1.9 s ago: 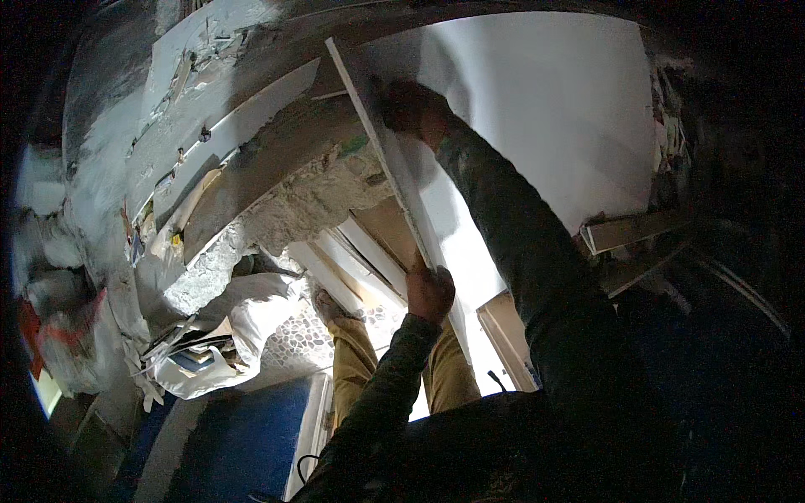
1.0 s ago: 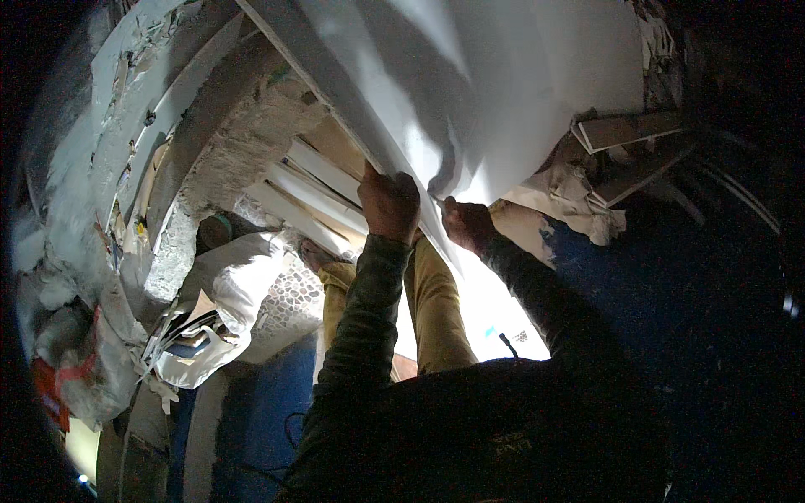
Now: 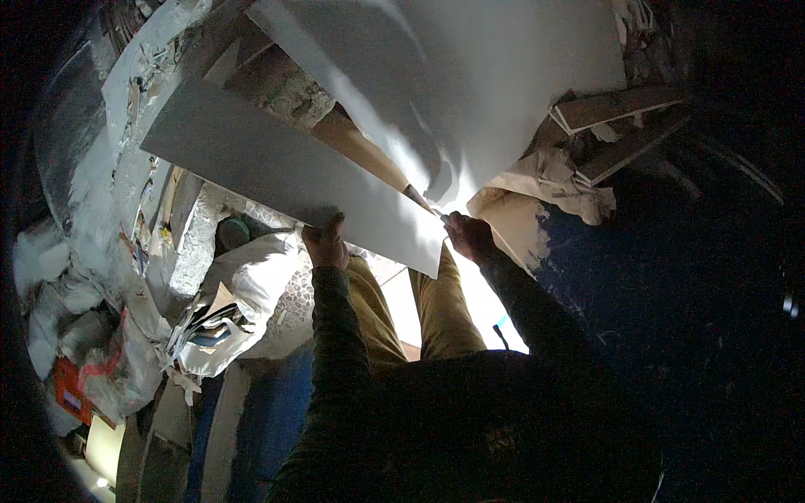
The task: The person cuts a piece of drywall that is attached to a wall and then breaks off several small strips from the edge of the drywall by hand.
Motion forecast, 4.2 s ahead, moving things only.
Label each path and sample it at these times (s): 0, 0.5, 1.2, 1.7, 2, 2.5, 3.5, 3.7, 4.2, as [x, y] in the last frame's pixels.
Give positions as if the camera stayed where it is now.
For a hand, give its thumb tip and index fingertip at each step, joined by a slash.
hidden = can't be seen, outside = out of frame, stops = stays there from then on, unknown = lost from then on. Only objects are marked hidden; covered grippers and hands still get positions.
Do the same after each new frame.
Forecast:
utility knife: [445, 220] [454, 227] [505, 253] [384, 185] [191, 389] [150, 502] [566, 286] hidden hidden
long drywall strip: [296, 174] [295, 171] [272, 173] [238, 167] [159, 146] [187, 274] [563, 145] [614, 148] [622, 107]
left hand: [340, 217]/[326, 215] [340, 215]/[328, 211] [269, 201]/[257, 197] [248, 245]/[242, 224] [143, 314]/[151, 259] [71, 363]/[70, 288] [414, 234]/[410, 216] [316, 236]/[312, 226] [290, 301]/[289, 293]
right hand: [446, 227]/[454, 223] [457, 232]/[458, 228] [500, 257]/[505, 256] [375, 210]/[367, 204] [184, 413]/[182, 357] outside/[140, 466] [565, 286]/[563, 276] [618, 227]/[617, 225] [625, 161]/[619, 161]

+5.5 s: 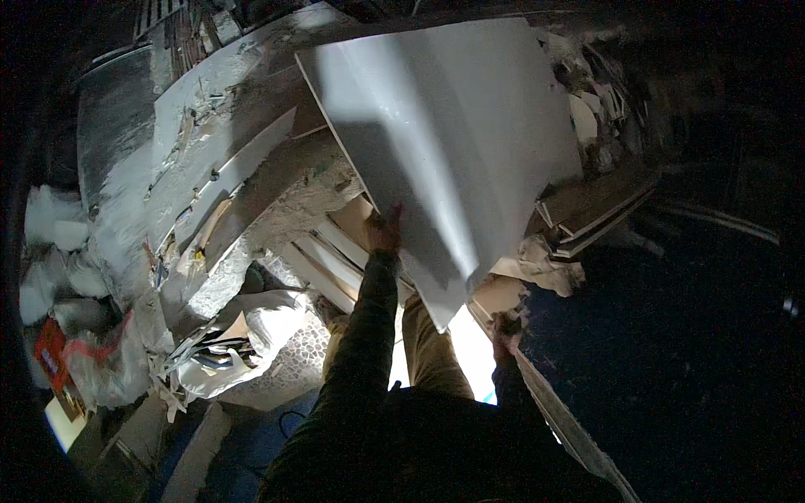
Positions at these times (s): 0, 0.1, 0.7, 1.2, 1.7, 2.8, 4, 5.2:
large white drywall sheet: [440, 145] [428, 146] [387, 162] [384, 163] [402, 156] [419, 125] [434, 187] [429, 149]
utility knife: [506, 323] [508, 314] [429, 258] [369, 231] [361, 190] [287, 97] [364, 234] [432, 323]
long drywall strip: hidden hidden hidden hidden [313, 194] [324, 197] [334, 221] [297, 208]
left hand: [400, 205]/[391, 208] [369, 203]/[361, 208] [313, 224]/[303, 218] [316, 224]/[304, 215] [329, 233]/[305, 215] [329, 242]/[313, 213] [323, 224]/[318, 202] [321, 255]/[310, 239]
right hand: [511, 316]/[498, 314] [506, 306]/[494, 305] [421, 257]/[421, 263] [366, 229]/[364, 236] [352, 191]/[356, 187] [286, 111]/[291, 105] [370, 246]/[373, 242] [424, 333]/[431, 324]

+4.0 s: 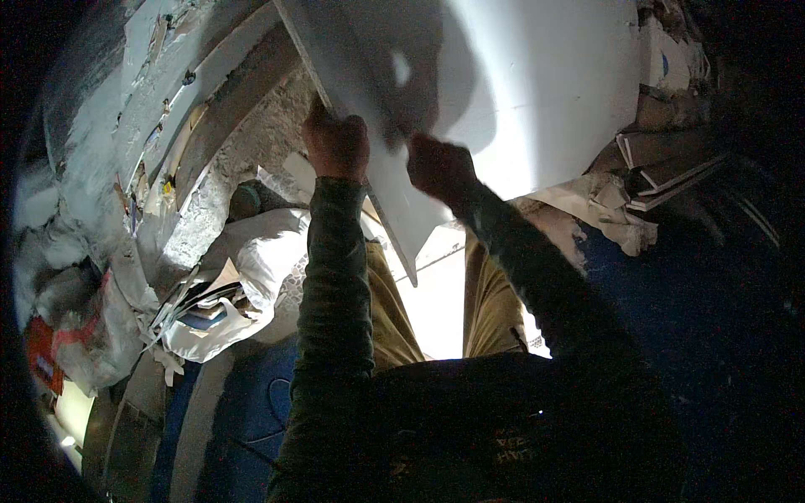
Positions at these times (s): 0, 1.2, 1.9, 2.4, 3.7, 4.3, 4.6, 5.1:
large white drywall sheet: [516, 88] [513, 37] [513, 37] [513, 37] [513, 37] [513, 37] [513, 37] [502, 25]
utility knife: [407, 141] [480, 263] [455, 252] [408, 348] hidden hidden hidden [568, 169]
long drywall strip: [358, 119] [304, 102] [138, 203] [162, 179] [697, 143] [668, 146] stops
left hand: [349, 124]/[341, 89] [347, 176]/[328, 148] [220, 282]/[196, 266] [136, 344]/[149, 255] [355, 196]/[352, 179] [377, 222]/[362, 203] [383, 182]/[355, 169] [426, 132]/[420, 130]
right hand: [417, 159]/[419, 153] [469, 274]/[479, 263] [455, 259]/[457, 254] [371, 414]/[366, 344] [714, 178]/[704, 178] [586, 204]/[578, 208] [575, 256]/[566, 261] [563, 174]/[560, 175]

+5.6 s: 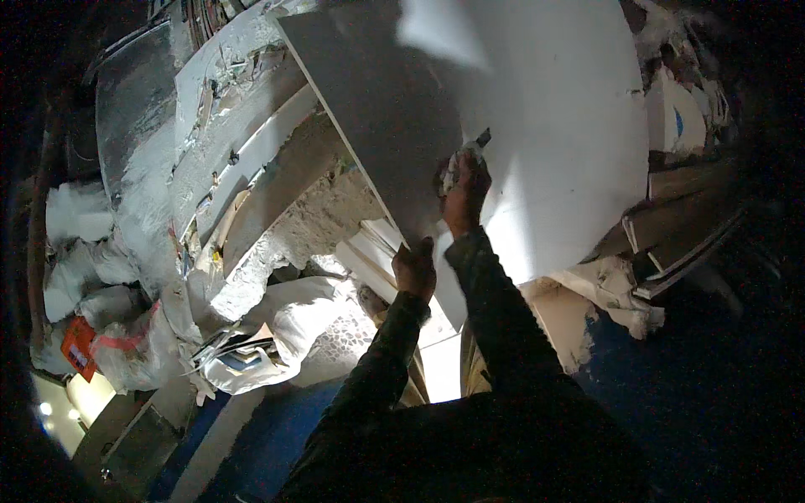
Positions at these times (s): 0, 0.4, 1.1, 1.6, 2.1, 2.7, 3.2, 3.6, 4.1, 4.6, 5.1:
large white drywall sheet: [497, 126] [525, 124] [562, 111] [534, 100] [536, 87] [542, 89] [528, 129] [531, 167] [570, 135] stops
utility knife: [468, 156] [482, 170] [514, 160] [509, 134] [395, 14] [383, 10] [461, 181] [477, 225] [505, 293] [527, 359] outside
drywall strip with blue logo: hidden [389, 149] [445, 113] [417, 136] [407, 135] [412, 142] [419, 150] [426, 180] [432, 193] [327, 257] outside
left hand: [429, 239]/[425, 238] [446, 244]/[429, 229] [512, 236]/[472, 210] [476, 240]/[454, 220] [444, 218]/[434, 204] [443, 218]/[437, 207] [436, 205]/[429, 184] [436, 206]/[428, 179] [434, 188]/[422, 162] [328, 304]/[323, 284] outside/[225, 449]
right hand: [478, 148]/[463, 154] [470, 177]/[470, 172] [498, 175]/[496, 167] [505, 135]/[500, 132] [390, 33]/[395, 30] [391, 26]/[389, 15] [464, 188]/[474, 190] [480, 236]/[485, 235] [515, 341]/[523, 342] [526, 364]/[520, 368] outside

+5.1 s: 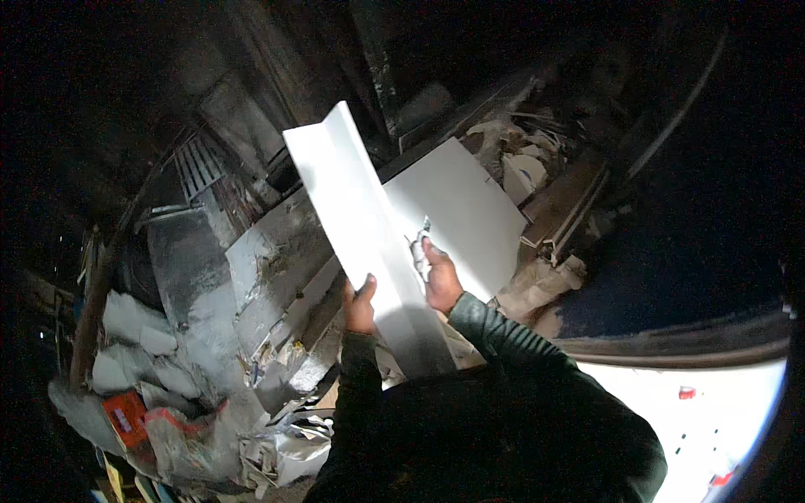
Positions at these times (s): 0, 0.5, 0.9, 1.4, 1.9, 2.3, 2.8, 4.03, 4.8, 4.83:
utility knife: [421, 249] [333, 205] [371, 225] [423, 264] [468, 287] [525, 321] hidden hidden hidden hidden
drywall strip with blue logo: [367, 239] [294, 195] [289, 217] [343, 246] [379, 266] [456, 263] [525, 233] [564, 214] stops
left hand: [372, 276]/[367, 266] [312, 225]/[312, 206] [264, 216]/[275, 193] [313, 242]/[333, 230] [349, 262]/[366, 256] [436, 297]/[441, 293] [376, 348]/[377, 350] [427, 340]/[418, 337] [450, 273]/[441, 280] [451, 273]/[443, 280]
right hand: [430, 239]/[411, 241] [332, 202]/[309, 204] [364, 238]/[377, 233] [424, 278]/[441, 270] [464, 298]/[475, 295] [515, 318]/[517, 323] [548, 260]/[553, 262] [560, 328]/[554, 341] [561, 345]/[559, 356] [560, 341]/[558, 351]

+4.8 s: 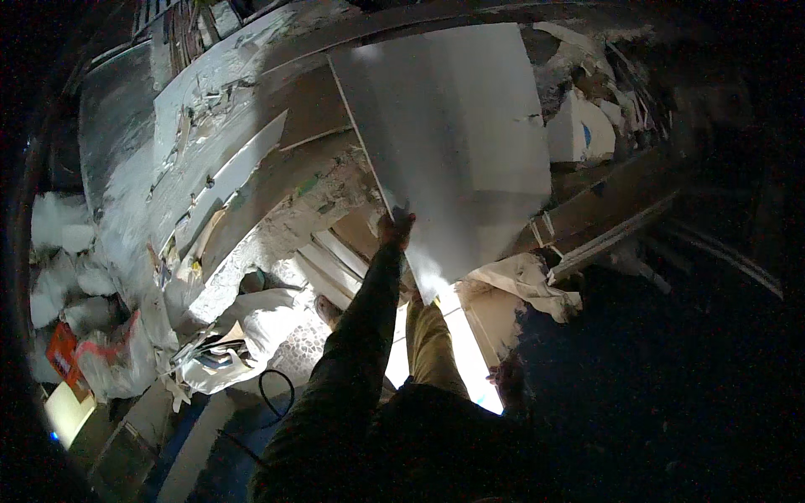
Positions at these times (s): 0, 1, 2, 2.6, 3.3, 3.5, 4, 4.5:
large white drywall sheet: [447, 148] [342, 203] [356, 161] [362, 142] [351, 140] [348, 140] [345, 149] [353, 167]
utility knife: hidden [383, 220] [356, 158] [340, 88] [318, 72] [317, 71] [318, 70] [362, 196]
left hand: [415, 213]/[402, 212] [316, 250]/[312, 249] [350, 271]/[339, 253] [355, 251]/[346, 234] [354, 251]/[341, 229] [355, 251]/[343, 233] [353, 249]/[345, 233] [351, 244]/[342, 226]
right hand: [502, 363]/[494, 367] [381, 210]/[381, 224] [355, 163]/[351, 146] [336, 106]/[334, 92] [320, 79]/[315, 67] [320, 75]/[317, 70] [315, 81]/[314, 73] [367, 210]/[360, 197]

